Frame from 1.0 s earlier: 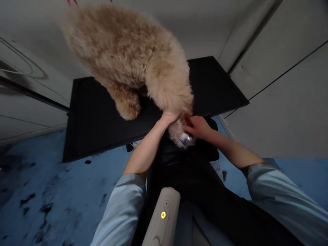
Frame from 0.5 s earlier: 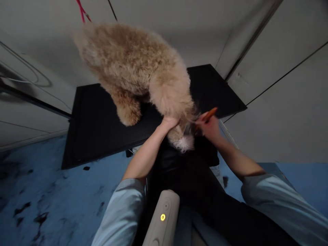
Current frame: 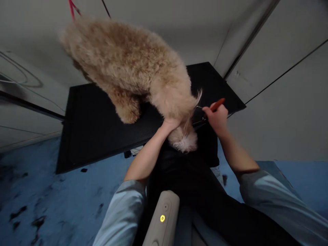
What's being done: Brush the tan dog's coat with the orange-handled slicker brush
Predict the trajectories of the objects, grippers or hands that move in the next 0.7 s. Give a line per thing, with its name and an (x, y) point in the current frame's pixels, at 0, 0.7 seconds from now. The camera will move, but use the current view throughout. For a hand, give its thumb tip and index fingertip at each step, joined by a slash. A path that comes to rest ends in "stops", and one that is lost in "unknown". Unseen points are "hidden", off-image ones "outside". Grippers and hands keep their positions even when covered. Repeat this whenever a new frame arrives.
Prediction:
orange-handled slicker brush: (209, 111) (188, 125)
right hand: (195, 114)/(201, 116) (186, 116)/(195, 116)

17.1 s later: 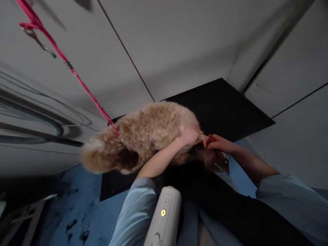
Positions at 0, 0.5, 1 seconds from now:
orange-handled slicker brush: (217, 156) (221, 176) (220, 130)
fluffy tan dog: (148, 131) (148, 144) (145, 146)
left hand: (200, 142)/(200, 137) (201, 132)/(206, 132) (195, 130)/(204, 129)
right hand: (207, 148)/(206, 147) (221, 163)/(221, 172) (219, 125)/(221, 130)

